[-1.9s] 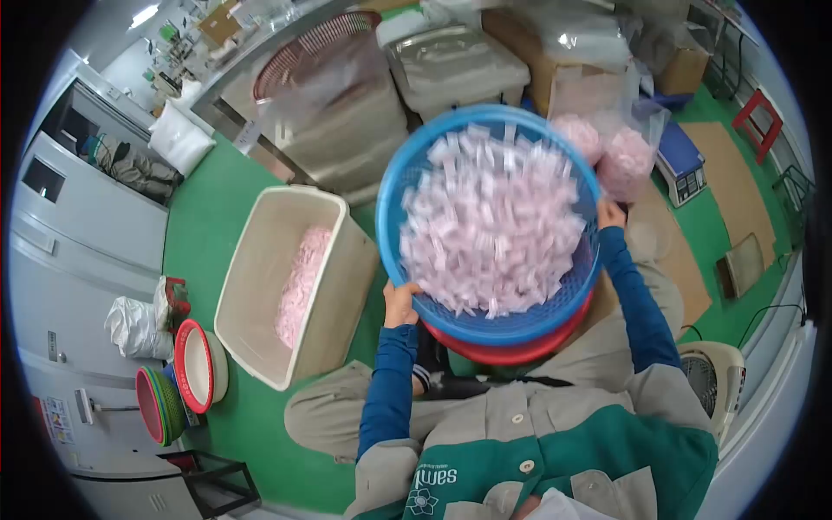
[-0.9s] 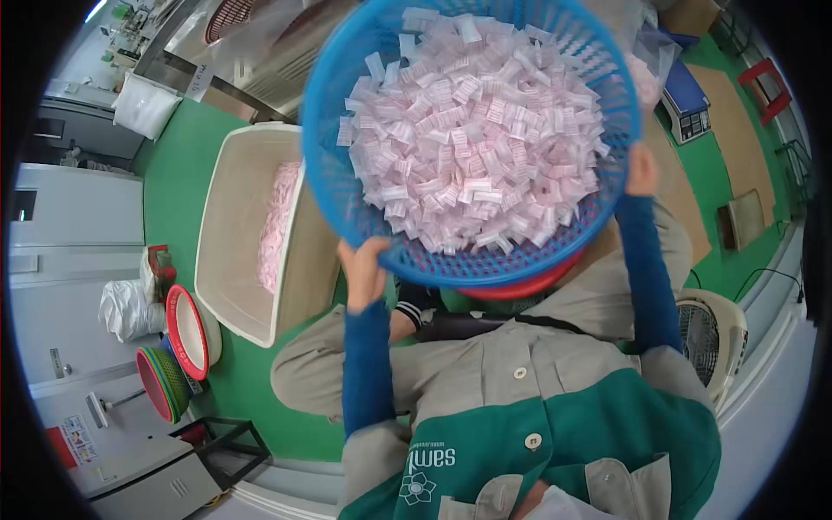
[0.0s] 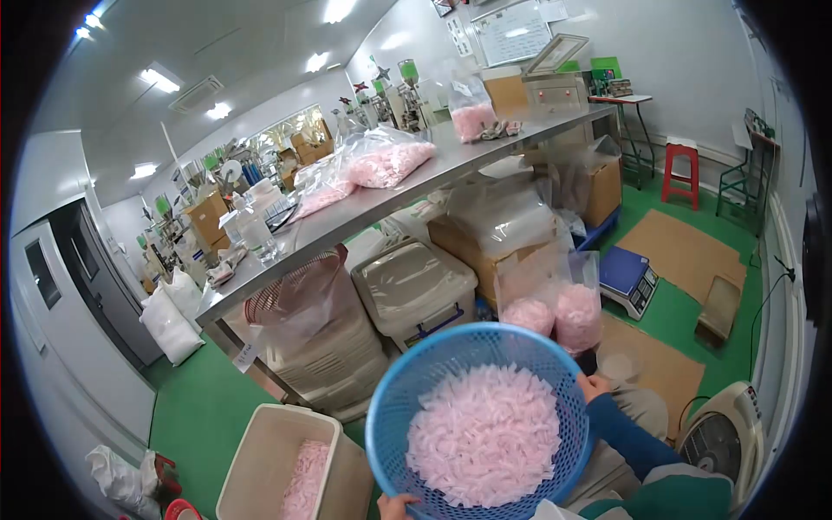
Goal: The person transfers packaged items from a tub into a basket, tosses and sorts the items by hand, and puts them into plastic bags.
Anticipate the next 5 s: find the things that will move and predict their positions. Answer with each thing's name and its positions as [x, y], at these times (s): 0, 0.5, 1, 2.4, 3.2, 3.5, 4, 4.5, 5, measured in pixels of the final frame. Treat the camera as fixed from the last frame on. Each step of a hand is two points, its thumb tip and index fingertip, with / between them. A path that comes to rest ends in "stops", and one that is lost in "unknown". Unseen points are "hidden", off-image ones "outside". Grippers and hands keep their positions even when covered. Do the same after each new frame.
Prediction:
blue perforated plastic basket: [480, 429] [480, 429] [475, 433] [481, 451] stops
pile of small pink sachets: [484, 435] [486, 435] [481, 441] [484, 455] stops
left hand: [410, 480]/[411, 474] [409, 490]/[409, 481] [412, 496]/[409, 487] [436, 501]/[431, 496] stops
right hand: [578, 377]/[582, 390] [572, 375]/[574, 387] [573, 373]/[574, 383] [540, 415]/[540, 404] [502, 483]/[491, 479] [517, 454]/[512, 429] [477, 460]/[457, 443] [477, 497]/[450, 475] [504, 489]/[493, 464]

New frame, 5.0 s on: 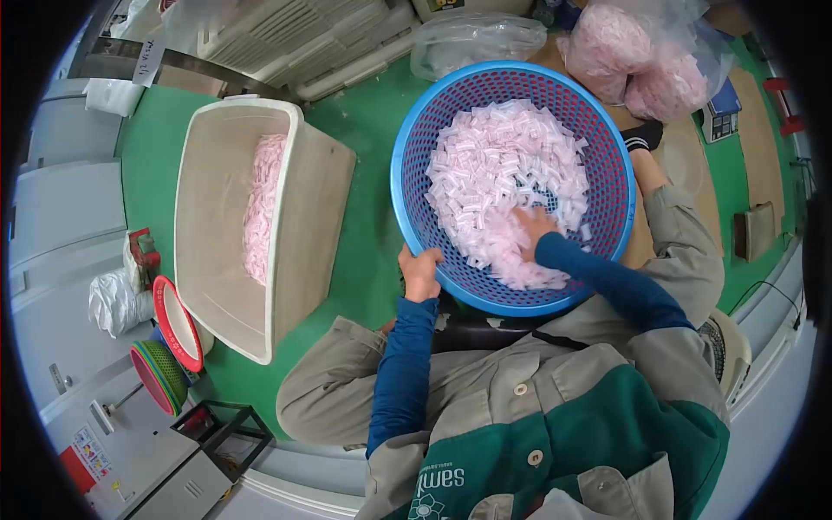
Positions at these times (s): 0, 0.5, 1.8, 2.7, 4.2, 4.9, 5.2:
right hand: [520, 247]/[516, 204] [475, 176]/[482, 134] [473, 70]/[474, 63] [510, 177]/[491, 163] [547, 264]/[545, 259] [502, 216]/[495, 208] [543, 125]/[546, 95]

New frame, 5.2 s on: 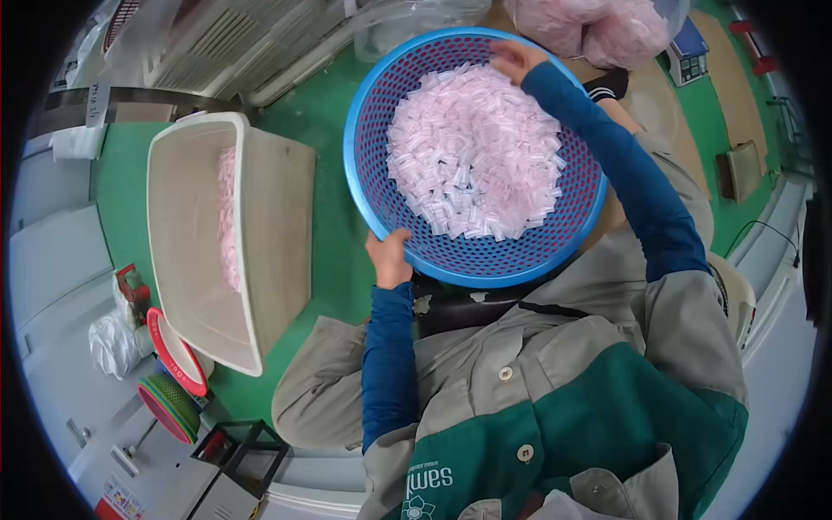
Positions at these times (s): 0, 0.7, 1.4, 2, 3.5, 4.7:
blue perforated plastic basket: [476, 157] [474, 157] [477, 156] [484, 156] [503, 175] [490, 158]
pile of small pink sachets: [474, 151] [467, 152] [470, 158] [479, 157] [506, 191] [497, 185]
left hand: [407, 232]/[389, 211] [406, 232]/[399, 225] [406, 233]/[395, 220] [408, 229]/[390, 209] [400, 260]/[394, 248] [382, 247]/[371, 224]
right hand: [492, 85]/[492, 54] [463, 147]/[462, 116] [482, 239]/[459, 229] [597, 133]/[606, 115] [635, 132]/[633, 122] [635, 124]/[628, 123]

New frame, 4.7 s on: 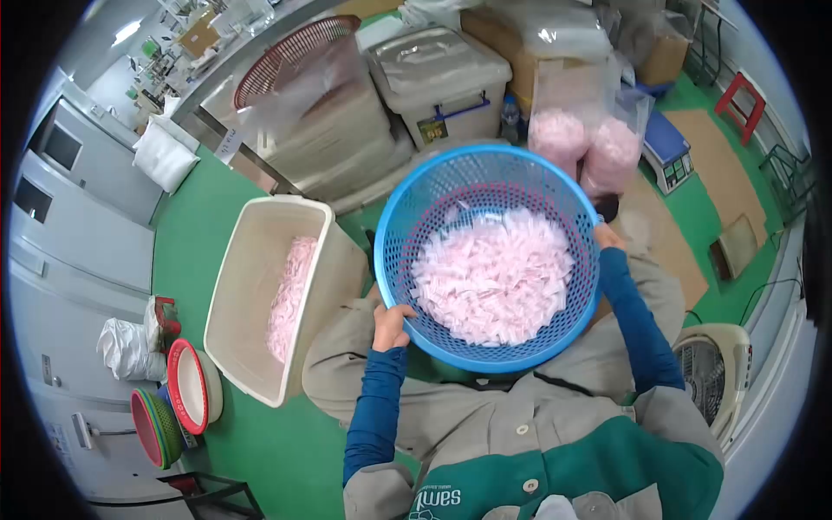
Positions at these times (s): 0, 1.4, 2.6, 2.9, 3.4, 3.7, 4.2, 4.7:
blue perforated plastic basket: [489, 259] [492, 203] [499, 259] [507, 260] [498, 257] [499, 253] [502, 259] [506, 268]
pile of small pink sachets: [493, 277] [513, 228] [501, 265] [508, 272] [501, 274] [506, 273] [497, 266] [507, 274]
left hand: [409, 312]/[405, 296] [427, 321]/[409, 294] [427, 345]/[422, 329] [431, 341]/[426, 328] [430, 329]/[429, 315] [431, 328]/[429, 315] [431, 330]/[430, 318] [433, 337]/[431, 324]
right hand: [600, 225]/[597, 227] [635, 196]/[631, 201] [612, 221]/[618, 214] [477, 219]/[490, 208] [473, 220]/[476, 214] [463, 222]/[469, 216] [467, 125]/[470, 115] [600, 219]/[606, 219]

